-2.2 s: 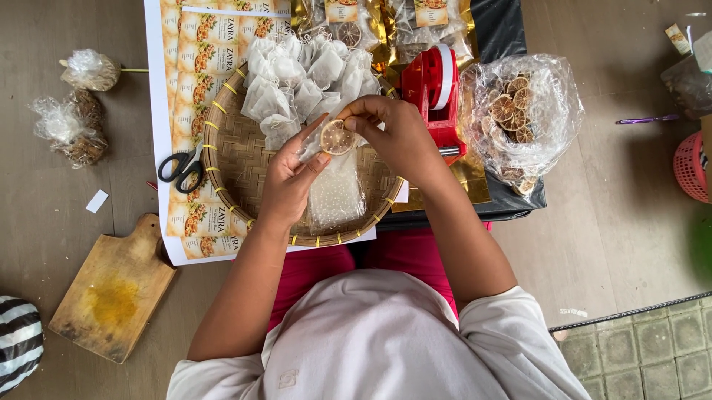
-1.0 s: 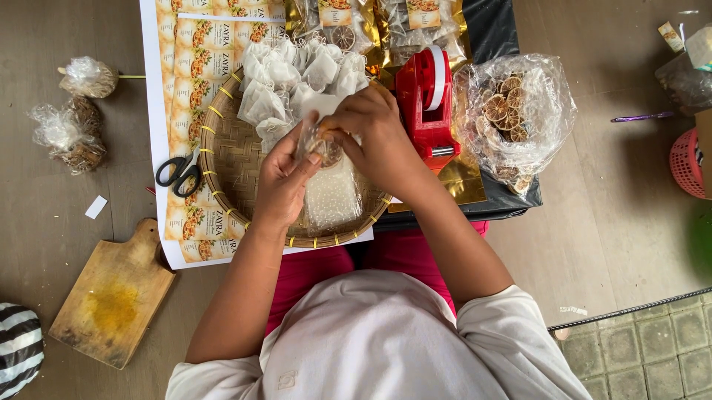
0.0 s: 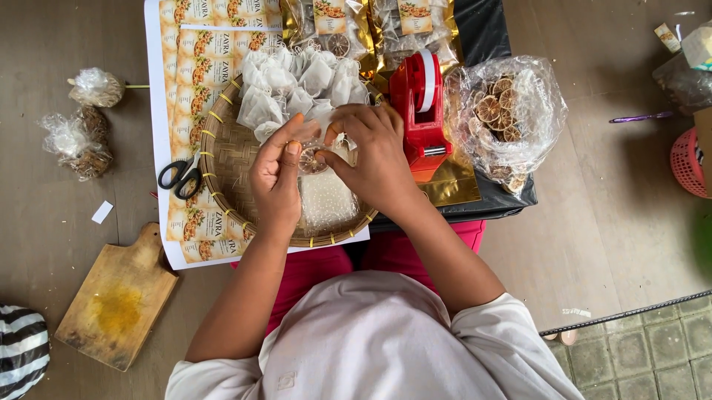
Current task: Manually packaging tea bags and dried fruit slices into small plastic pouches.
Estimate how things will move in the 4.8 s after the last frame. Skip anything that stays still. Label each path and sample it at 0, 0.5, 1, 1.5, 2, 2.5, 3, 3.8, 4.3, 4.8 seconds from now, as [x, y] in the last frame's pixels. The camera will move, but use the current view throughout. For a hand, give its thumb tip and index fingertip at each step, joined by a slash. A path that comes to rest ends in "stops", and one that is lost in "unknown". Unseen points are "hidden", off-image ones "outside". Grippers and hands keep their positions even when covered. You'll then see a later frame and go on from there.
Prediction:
dried citrus slice: [313, 158] [321, 149] [319, 154] [322, 162] [320, 163] [315, 146] [321, 145] [320, 154] [325, 154] [322, 140]
small clear pouch with tea bag: [313, 151] [318, 144] [317, 150] [320, 158] [320, 160] [314, 146] [321, 141] [320, 149] [325, 152] [319, 136]
left hand: [298, 143]/[301, 116] [311, 146]/[307, 139] [304, 144]/[305, 140] [307, 141]/[311, 130] [303, 147]/[311, 150] [304, 142]/[310, 139] [312, 138]/[320, 132] [307, 140]/[312, 146] [310, 138]/[315, 145] [315, 146]/[311, 139]
right hand: [317, 157]/[328, 143] [324, 138]/[344, 94] [326, 140]/[332, 117] [331, 138]/[330, 136] [336, 141]/[332, 152] [352, 124]/[344, 94] [333, 138]/[337, 138] [318, 146]/[324, 131] [341, 129]/[331, 135] [327, 141]/[336, 131]

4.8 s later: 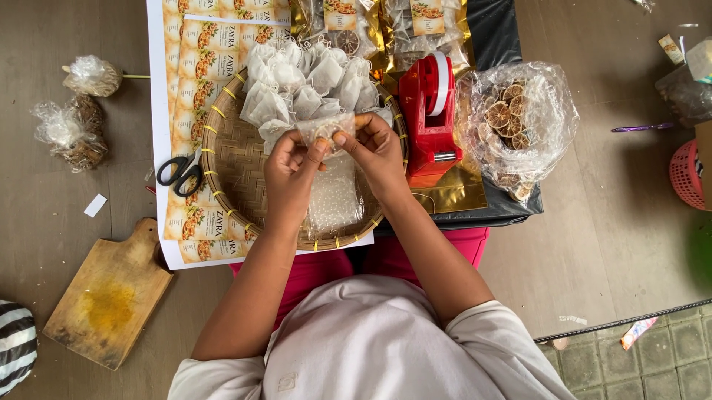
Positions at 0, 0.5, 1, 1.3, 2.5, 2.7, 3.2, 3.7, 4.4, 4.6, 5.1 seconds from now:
dried citrus slice: [329, 138] [327, 140] [327, 133] [314, 127] [338, 154] [345, 153] [333, 145] [332, 152] [341, 144] [338, 140] [334, 139]
small clear pouch with tea bag: [327, 133] [326, 136] [327, 131] [312, 127] [337, 153] [342, 151] [329, 138] [332, 150] [337, 144] [337, 139] [330, 133]
left hand: [323, 144]/[318, 136] [311, 138]/[315, 142] [314, 139]/[308, 138] [312, 138]/[305, 129] [323, 145]/[321, 141] [334, 150]/[329, 139] [312, 139]/[307, 128] [312, 136]/[312, 129] [329, 149]/[303, 128] [323, 147]/[324, 135] [323, 144]/[321, 135]
right hand: [335, 138]/[344, 129] [342, 135]/[346, 134] [345, 129]/[348, 129] [349, 125]/[349, 113] [357, 126]/[352, 127] [362, 121]/[356, 123] [343, 133]/[354, 104] [349, 133]/[346, 130] [363, 122]/[360, 135] [366, 119]/[366, 111] [336, 139]/[345, 135]

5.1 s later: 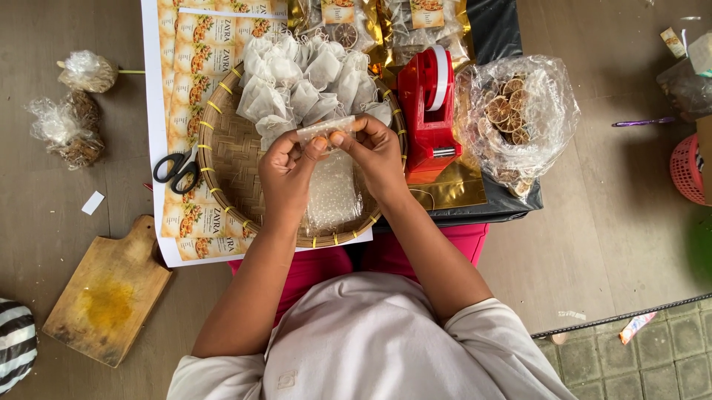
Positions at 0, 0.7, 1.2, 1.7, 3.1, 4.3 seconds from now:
small clear pouch with tea bag: [327, 131] [325, 134] [330, 134] [323, 138] [319, 146] [324, 135]
left hand: [320, 143]/[318, 133] [307, 136]/[301, 139] [317, 139]/[309, 142] [304, 136]/[298, 140] [302, 135]/[305, 138] [306, 135]/[304, 139]
right hand: [334, 137]/[342, 133] [342, 128]/[344, 127] [331, 140]/[337, 127] [335, 137]/[342, 129] [332, 140]/[336, 136] [342, 131]/[346, 114]

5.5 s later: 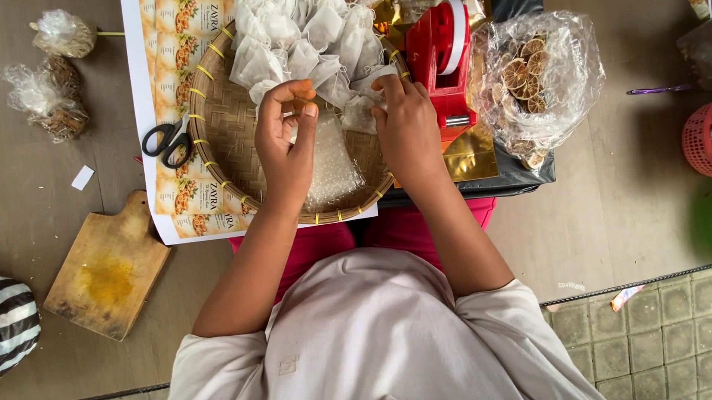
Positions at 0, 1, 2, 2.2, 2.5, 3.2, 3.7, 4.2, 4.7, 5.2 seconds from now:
small clear pouch with tea bag: [360, 114] [375, 109] stops
small clear dotted pouch: hidden hidden hidden hidden hidden hidden hidden [324, 139] [334, 132] [344, 111]
left hand: [314, 101]/[311, 83] [306, 122]/[295, 84] [310, 168]/[310, 163] [311, 169]/[311, 165] [313, 171]/[309, 168] [310, 173]/[309, 169] [312, 177]/[310, 170] [310, 176]/[310, 170] [310, 177]/[316, 160] [309, 170]/[308, 131]
right hand: [378, 112]/[377, 90] [387, 112]/[359, 73] [338, 148]/[331, 125] [346, 145]/[336, 123] [337, 160]/[336, 123] [330, 139]/[331, 138] [339, 150]/[331, 148] [347, 157]/[325, 139] [364, 116]/[340, 119] [366, 94]/[349, 93]

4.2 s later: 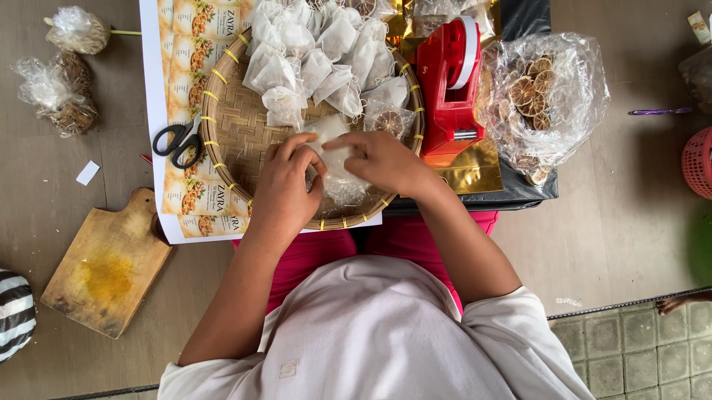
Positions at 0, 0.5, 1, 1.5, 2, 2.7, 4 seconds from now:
small clear dotted pouch: [334, 144] [344, 138] [357, 118] [337, 98] [336, 93] [276, 84] [343, 96]
left hand: [318, 180]/[319, 174] [317, 181]/[324, 165] [317, 174]/[318, 136] [340, 120]/[336, 112] [342, 115]/[332, 119] [283, 100]/[278, 97] [342, 103]/[337, 100]
right hand: [356, 163]/[334, 144] [375, 123]/[351, 126] [379, 103]/[363, 101] [367, 88]/[353, 83] [346, 106]/[349, 97] [330, 98]/[346, 79] [386, 71]/[409, 51]

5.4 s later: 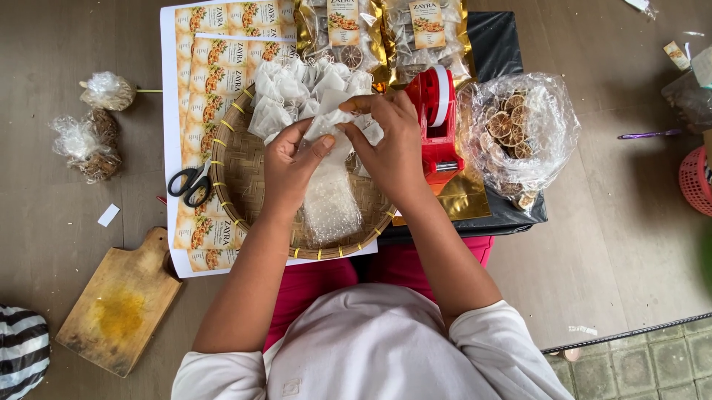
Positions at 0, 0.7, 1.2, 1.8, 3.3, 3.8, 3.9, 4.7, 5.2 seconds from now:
white tea bag: [330, 124] [334, 139] [331, 141] [330, 140] [326, 141] [325, 141] [327, 140] [334, 147] [334, 151]
dried citrus slice: hidden hidden hidden hidden hidden [533, 125] [537, 122] [368, 111] [343, 127]
left hand: [334, 140]/[329, 123] [331, 135]/[325, 116] [320, 139]/[318, 121] [324, 130]/[320, 116] [316, 138]/[312, 124] [314, 138]/[310, 125] [313, 136]/[309, 131] [330, 141]/[327, 119] [329, 142]/[329, 124]
right hand: [341, 121]/[346, 111] [351, 143]/[334, 127] [356, 142]/[342, 125] [355, 120]/[359, 115] [513, 147]/[521, 119] [519, 136]/[536, 102] [533, 130]/[535, 93] [374, 117]/[383, 93] [356, 123]/[349, 108]

